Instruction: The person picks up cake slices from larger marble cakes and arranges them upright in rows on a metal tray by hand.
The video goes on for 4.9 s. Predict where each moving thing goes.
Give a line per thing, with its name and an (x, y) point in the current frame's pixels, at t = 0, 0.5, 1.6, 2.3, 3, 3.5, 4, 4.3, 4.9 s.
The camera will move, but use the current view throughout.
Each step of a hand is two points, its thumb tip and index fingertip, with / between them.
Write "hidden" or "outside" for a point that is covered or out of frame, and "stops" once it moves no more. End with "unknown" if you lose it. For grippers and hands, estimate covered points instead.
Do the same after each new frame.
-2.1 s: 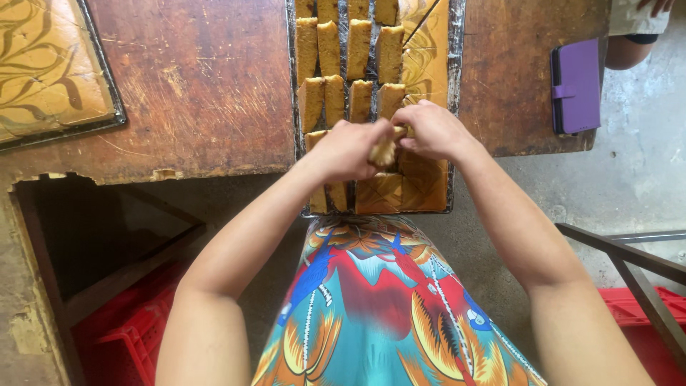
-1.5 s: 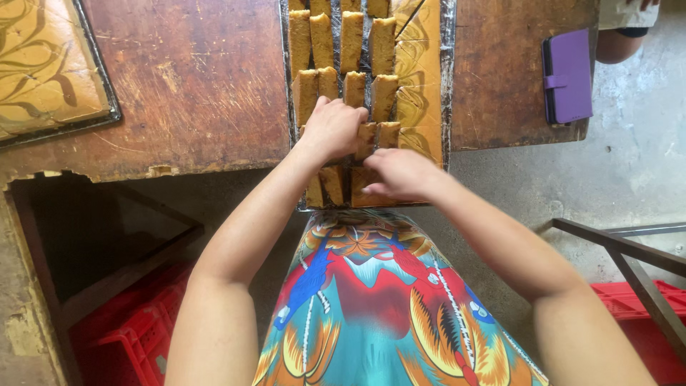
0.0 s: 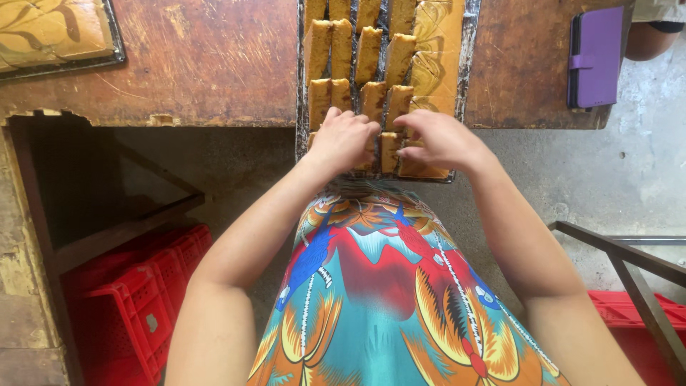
marble cake slice: (364, 157) (359, 146) (408, 100) stops
marble cake slice: (389, 151) (408, 128) stops
marble cake slice: hidden hidden hidden (443, 37) (443, 37) (455, 53) (477, 13) (476, 3) outside
marble cake slice: hidden hidden hidden (464, 40) (475, 15) (485, 57) (531, 21) outside outside
marble cake slice: hidden hidden hidden hidden hidden hidden (468, 68) (468, 68) (499, 78)
left hand: (367, 158)/(370, 136) (351, 144)/(360, 125) outside outside outside (443, 65)/(460, 35) (468, 41)/outside (492, 3)/outside (464, 15)/(465, 14)
right hand: (404, 156)/(398, 127) (399, 169)/(400, 159) outside outside (463, 25)/(482, 21) (500, 61)/(501, 63) (556, 23)/(526, 18) (505, 7)/(479, 19) (498, 84)/(511, 85)

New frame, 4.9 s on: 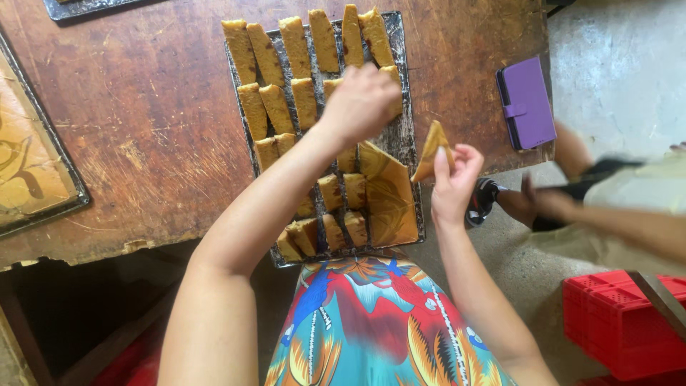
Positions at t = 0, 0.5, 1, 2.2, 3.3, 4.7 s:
marble cake slice: (374, 163) (397, 145) hidden (361, 117) stops
marble cake slice: (433, 151) (426, 172) (429, 150) (383, 113) stops
marble cake slice: hidden (373, 184) (373, 184) (393, 186) hidden (363, 156)
marble cake slice: hidden (393, 174) (393, 174) (421, 192) (409, 156) (387, 152)
marble cake slice: hidden hidden (383, 215) (383, 215) (383, 215) (396, 190)
marble cake slice: hidden hidden (405, 210) (405, 210) (405, 210) (419, 188)
left hand: (386, 101)/(388, 99) (387, 160)/(400, 132) (409, 164)/(422, 108) (399, 196)/(387, 168) (416, 170)/(413, 142) (398, 214)/(403, 159)
right hand: (436, 153)/(450, 147) (441, 173)/(446, 172) (458, 146)/(437, 136) (432, 196)/(435, 189) (425, 158)/(421, 155) (438, 179)/(421, 171)

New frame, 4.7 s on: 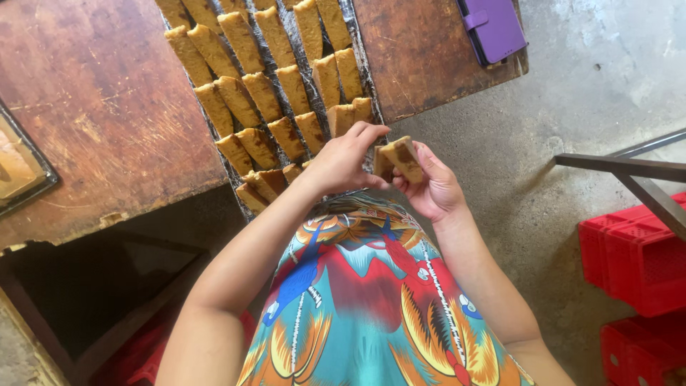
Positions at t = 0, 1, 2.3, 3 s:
marble cake slice: (382, 164) (350, 178) (375, 177) (375, 177)
marble cake slice: (405, 160) (385, 171) stops
left hand: (384, 189)/(386, 130) (348, 177)/(345, 152) (288, 254)/(288, 246) (288, 242)/(290, 239)
right hand: (425, 148)/(408, 141) (383, 173)/(374, 133) (403, 211)/(400, 204) (389, 211)/(387, 209)

